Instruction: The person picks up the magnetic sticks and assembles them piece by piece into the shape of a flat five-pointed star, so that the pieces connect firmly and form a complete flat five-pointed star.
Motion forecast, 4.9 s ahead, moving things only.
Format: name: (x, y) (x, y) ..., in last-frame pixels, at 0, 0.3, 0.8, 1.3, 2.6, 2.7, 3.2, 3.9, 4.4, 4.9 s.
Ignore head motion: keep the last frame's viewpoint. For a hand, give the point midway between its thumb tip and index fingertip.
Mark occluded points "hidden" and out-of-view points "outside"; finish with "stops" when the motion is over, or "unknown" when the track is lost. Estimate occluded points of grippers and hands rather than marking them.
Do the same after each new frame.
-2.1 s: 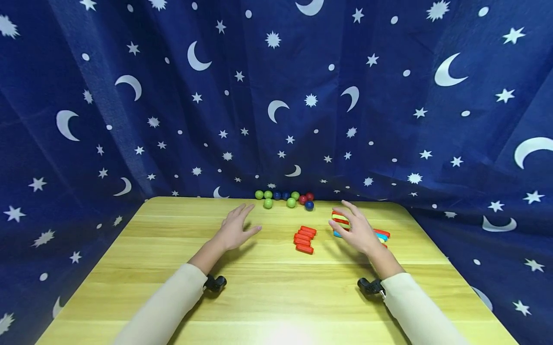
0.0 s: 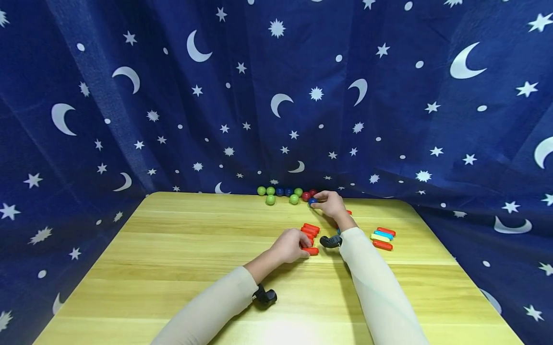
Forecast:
red magnetic stick: (311, 251) (308, 252) (295, 248) (275, 247) (263, 250) (264, 249) (265, 246) (259, 251) (255, 255) (255, 254)
blue magnetic ball: (313, 202) (313, 202) (311, 206) (303, 222) (274, 246) (275, 246) (274, 245) (272, 242) (269, 243) (267, 243)
red magnetic stick: (309, 242) (309, 242) (309, 242) (309, 242) (309, 242) (309, 242) (309, 242) (304, 240) (304, 241) (298, 245)
left hand: (318, 256) (315, 256) (303, 253) (283, 252) (268, 256) (269, 256) (278, 249) (282, 247) (279, 248) (276, 248)
right hand: (320, 203) (319, 203) (316, 207) (307, 225) (280, 248) (282, 248) (307, 239) (313, 244) (313, 247) (305, 250)

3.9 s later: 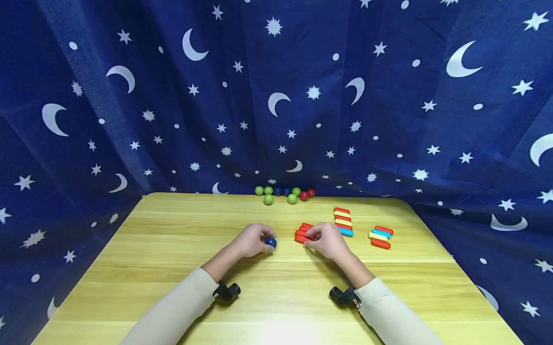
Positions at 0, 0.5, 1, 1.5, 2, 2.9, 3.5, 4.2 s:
red magnetic stick: (257, 251) (253, 255) (253, 255) (251, 257) (250, 258) (251, 260) (251, 260) (251, 265)
red magnetic stick: (302, 240) (302, 240) (296, 245) (281, 246) (274, 245) (271, 242) stops
right hand: (312, 243) (311, 246) (304, 250) (289, 250) (283, 249) (298, 235) (316, 204) (312, 195)

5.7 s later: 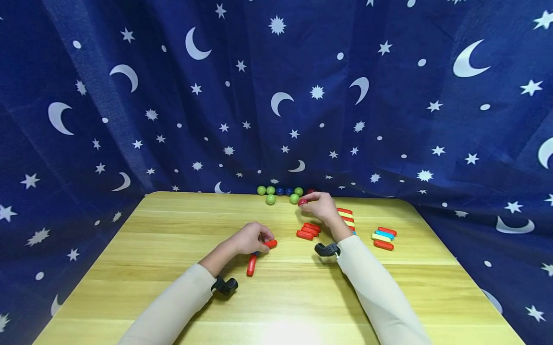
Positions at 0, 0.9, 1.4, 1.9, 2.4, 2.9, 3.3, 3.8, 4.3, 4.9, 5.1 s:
red magnetic stick: (251, 265) (246, 262) (245, 263) (246, 260) (258, 244) (262, 243) (268, 243) (276, 243) stops
blue magnetic ball: hidden hidden hidden (257, 243) (268, 245) (275, 246) (282, 244) (289, 247) stops
red magnetic stick: (270, 244) (269, 244) (269, 247) (271, 247) (278, 255) (280, 259) (284, 261) (289, 264) stops
dark red magnetic ball: (302, 203) (287, 246) (283, 247) (287, 247) (289, 268) (285, 275) (287, 277) (291, 280) (290, 282) (293, 284) (296, 282)
left hand: (277, 250) (276, 249) (275, 252) (271, 249) (267, 250) (273, 247) (274, 235) (274, 205) (280, 199) (278, 209) (278, 212)
right hand: (308, 205) (292, 248) (288, 249) (288, 250) (294, 265) (280, 245) (281, 248) (288, 250) stops

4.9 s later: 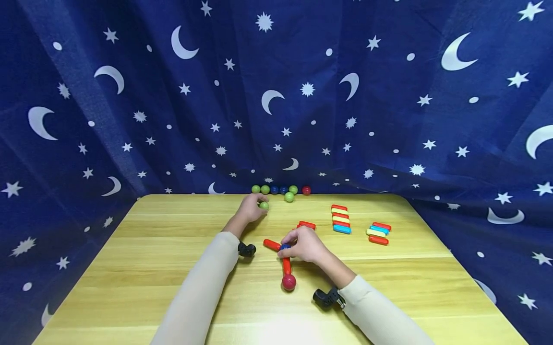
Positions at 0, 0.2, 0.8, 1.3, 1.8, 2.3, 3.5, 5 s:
red magnetic stick: (272, 245) (273, 245) (275, 243) (275, 243) (275, 239) (274, 241) (290, 258) (306, 264)
blue magnetic ball: (285, 248) (286, 247) (288, 245) (288, 246) (288, 245) (287, 246) (297, 270) (312, 279)
red magnetic stick: (287, 266) (289, 264) (288, 264) (288, 264) (286, 262) (287, 264) (285, 282) (299, 290)
dark red magnetic ball: (289, 283) (291, 281) (288, 279) (288, 279) (286, 279) (286, 279) (273, 296) (285, 302)
green magnetic ball: (264, 206) (263, 208) (258, 223) (255, 232) (258, 237) (260, 236) (281, 244) (298, 249)
left hand: (273, 208) (273, 211) (267, 225) (265, 236) (266, 241) (269, 238) (280, 231) (303, 241)
right hand: (285, 253) (285, 252) (286, 250) (285, 250) (286, 248) (286, 249) (288, 246) (306, 253)

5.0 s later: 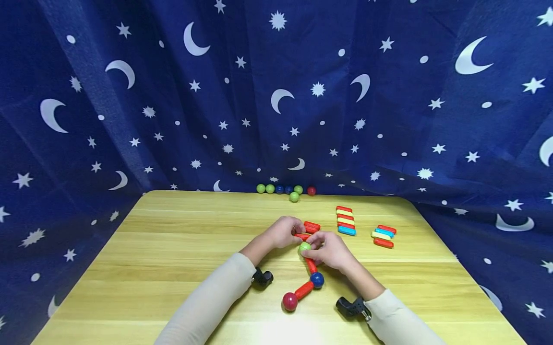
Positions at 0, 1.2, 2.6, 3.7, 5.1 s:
dark red magnetic ball: (289, 302) (290, 298) (284, 295) (283, 296) (278, 291)
red magnetic stick: (302, 236) (295, 248) stops
green magnetic ball: (294, 196) (294, 196) (295, 196) (298, 206) (284, 235)
left hand: (308, 241) (302, 251) (300, 200) (307, 207) (294, 237)

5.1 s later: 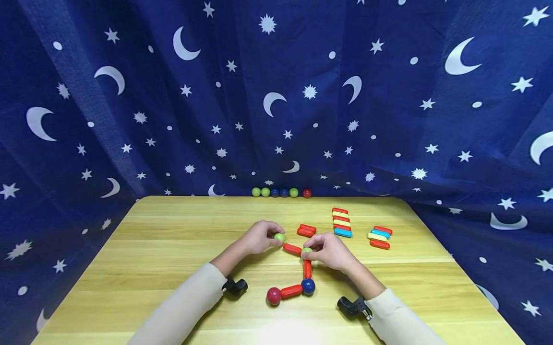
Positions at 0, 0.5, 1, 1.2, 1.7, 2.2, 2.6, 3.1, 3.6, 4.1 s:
red magnetic stick: (308, 269) (307, 268) (303, 264) (299, 264) (283, 255) (279, 252) (277, 251) (257, 250) (251, 261) (245, 272)
blue magnetic ball: (308, 287) (307, 286) (307, 281) (307, 281) (297, 259) (295, 254) (293, 250) (267, 243) (266, 242) hidden
red magnetic stick: (291, 291) (291, 290) (293, 289) (295, 292) (299, 276) (300, 270) (300, 266) (281, 248) (277, 247) (260, 249)
dark red magnetic ball: (274, 296) (274, 295) (276, 298) (281, 306) (303, 293) (306, 285) (307, 281) (296, 253) (292, 249) (272, 242)
green magnetic ball: (307, 253) (306, 252) (300, 250) (292, 251) (267, 250) (263, 250) (263, 249) (254, 257) (243, 266) (246, 290)
red magnetic stick: (292, 249) (292, 249) (287, 249) (278, 251) (261, 265) (256, 263) (254, 265) (251, 277) (252, 280) (264, 295)
green magnetic ball: (279, 239) (277, 243) (272, 246) (264, 250) (254, 278) (247, 278) (246, 278) (257, 293) (261, 296) (282, 297)
left hand: (289, 241) (286, 247) (286, 250) (279, 254) (273, 254) (268, 257) (275, 256) (256, 263) (275, 249) (260, 253)
right hand: (309, 255) (308, 254) (312, 266) (311, 276) (302, 259) (298, 256) (299, 251) (315, 238) stops

